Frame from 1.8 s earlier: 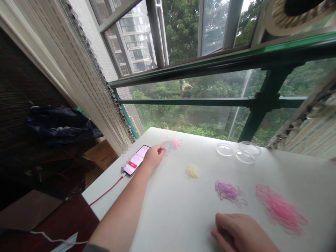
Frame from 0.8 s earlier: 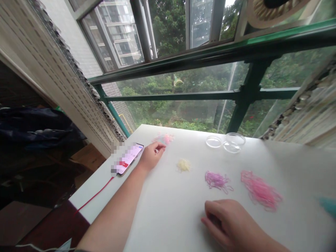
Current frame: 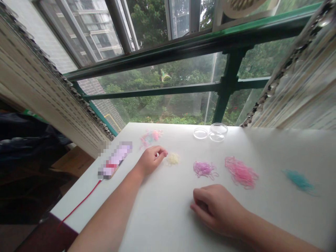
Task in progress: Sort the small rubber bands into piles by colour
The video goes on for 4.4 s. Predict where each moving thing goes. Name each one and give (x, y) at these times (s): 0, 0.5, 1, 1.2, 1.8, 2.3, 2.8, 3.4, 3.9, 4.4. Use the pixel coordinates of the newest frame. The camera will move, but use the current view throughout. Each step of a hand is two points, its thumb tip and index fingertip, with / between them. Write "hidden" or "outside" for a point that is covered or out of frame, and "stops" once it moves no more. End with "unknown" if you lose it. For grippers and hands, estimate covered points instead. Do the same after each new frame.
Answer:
small purple rubber band: (167, 154) (172, 156) (204, 164) hidden hidden hidden hidden hidden hidden hidden
left hand: (166, 153)/(167, 156) (173, 156)/(172, 158) (205, 165)/(202, 165) (199, 163)/(198, 164) (138, 154)/(137, 147) (139, 153)/(140, 151) (143, 150)/(143, 148) (143, 150)/(144, 149) stops
right hand: (197, 206)/(205, 210) (195, 207)/(201, 209) (193, 206)/(198, 206) (193, 206)/(199, 206) (195, 205)/(204, 212) (194, 206)/(205, 212) (194, 205)/(206, 211) (195, 205)/(204, 212) (196, 177)/(200, 181) (194, 143)/(196, 146)

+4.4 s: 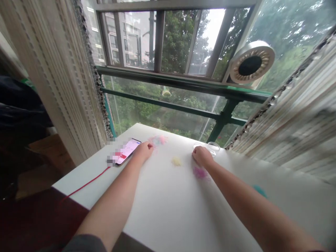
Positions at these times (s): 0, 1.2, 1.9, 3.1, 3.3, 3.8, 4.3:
left hand: (152, 149)/(152, 148) (152, 148)/(151, 149) (148, 155)/(149, 151) (156, 153)/(154, 155) (156, 154)/(154, 155) (154, 155)/(152, 156) (155, 154)/(155, 154)
right hand: (194, 153)/(195, 156) (213, 161)/(211, 164) (188, 204)/(195, 212) (192, 211)/(199, 211) (193, 211)/(199, 211) (193, 210)/(200, 211) (190, 210)/(197, 213)

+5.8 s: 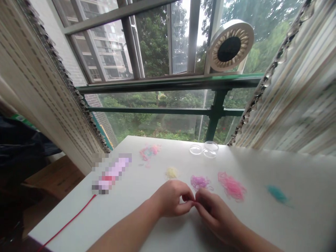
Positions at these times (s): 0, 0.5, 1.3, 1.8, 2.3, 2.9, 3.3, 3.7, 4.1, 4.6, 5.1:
small pink rubber band: (195, 203) (193, 200) (195, 201) (193, 200) (193, 202) (193, 202) (194, 201) (193, 199) (233, 186) (238, 177) hidden
left hand: (193, 205)/(193, 205) (188, 200)/(189, 201) (190, 203)/(190, 199) (187, 198)/(187, 200) (189, 201)/(189, 202) (190, 200)/(189, 201) (191, 201)/(190, 203) (191, 200)/(190, 201) (187, 192)/(184, 193) (185, 189)/(182, 190) (144, 158)/(149, 158)
right hand: (196, 204)/(200, 210) (199, 203)/(200, 208) (200, 204)/(201, 207) (200, 205)/(202, 207) (199, 206)/(200, 208) (198, 206)/(200, 209) (197, 205)/(199, 207) (196, 204)/(196, 206) (234, 190)/(230, 190) (244, 180)/(237, 179) (201, 219)/(203, 225)

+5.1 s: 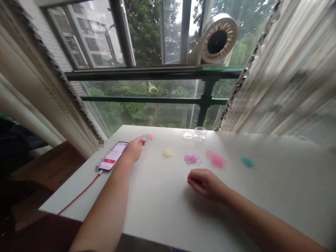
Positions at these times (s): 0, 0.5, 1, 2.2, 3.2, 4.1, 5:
small pink rubber band: hidden (148, 150) (154, 146) (198, 172) (198, 170) (199, 172) (196, 171)
left hand: (141, 143)/(146, 143) (147, 151)/(147, 150) (153, 146)/(152, 147) (199, 172)/(194, 171) (196, 170)/(195, 171) (199, 172)/(198, 173) (197, 170)/(195, 172)
right hand: (191, 182)/(193, 186) (185, 191)/(187, 194) (183, 191)/(184, 191) (200, 173)/(200, 172) (201, 171)/(201, 173) (200, 174)/(200, 176) (197, 173)/(199, 178)

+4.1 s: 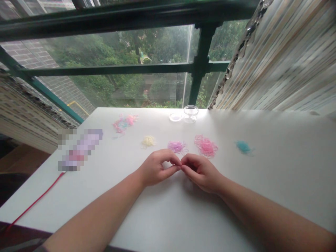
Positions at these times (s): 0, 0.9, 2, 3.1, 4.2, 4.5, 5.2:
small pink rubber band: (181, 167) (179, 165) (178, 165) (178, 164) (178, 165) (178, 164) (206, 142)
left hand: (180, 168)/(180, 168) (179, 165)/(177, 165) (177, 165)/(175, 166) (175, 164)/(174, 166) (176, 165)/(174, 166) (175, 164)/(175, 166) (173, 161)/(172, 164)
right hand: (182, 168)/(182, 171) (179, 167)/(182, 171) (180, 168)/(182, 170) (181, 167)/(184, 170) (181, 167)/(183, 170) (183, 165)/(184, 168) (210, 143)/(206, 142)

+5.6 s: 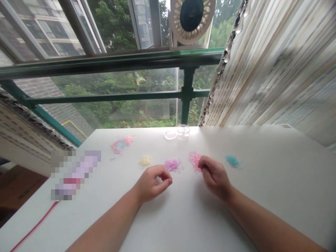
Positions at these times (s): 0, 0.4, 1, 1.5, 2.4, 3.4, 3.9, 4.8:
small pale rubber band: hidden hidden hidden (113, 157) (167, 189) (167, 184) (167, 188) (166, 188)
left hand: (170, 180)/(169, 183) (131, 158)/(134, 157) (111, 162)/(113, 160) (110, 159)/(112, 158) (163, 188)/(164, 189) stops
right hand: (204, 168)/(200, 171) (182, 212)/(179, 221) (177, 206)/(175, 214) (179, 206)/(174, 213) (167, 194)/(170, 193) (171, 184)/(176, 191) (170, 190)/(171, 191) (171, 190)/(169, 190)

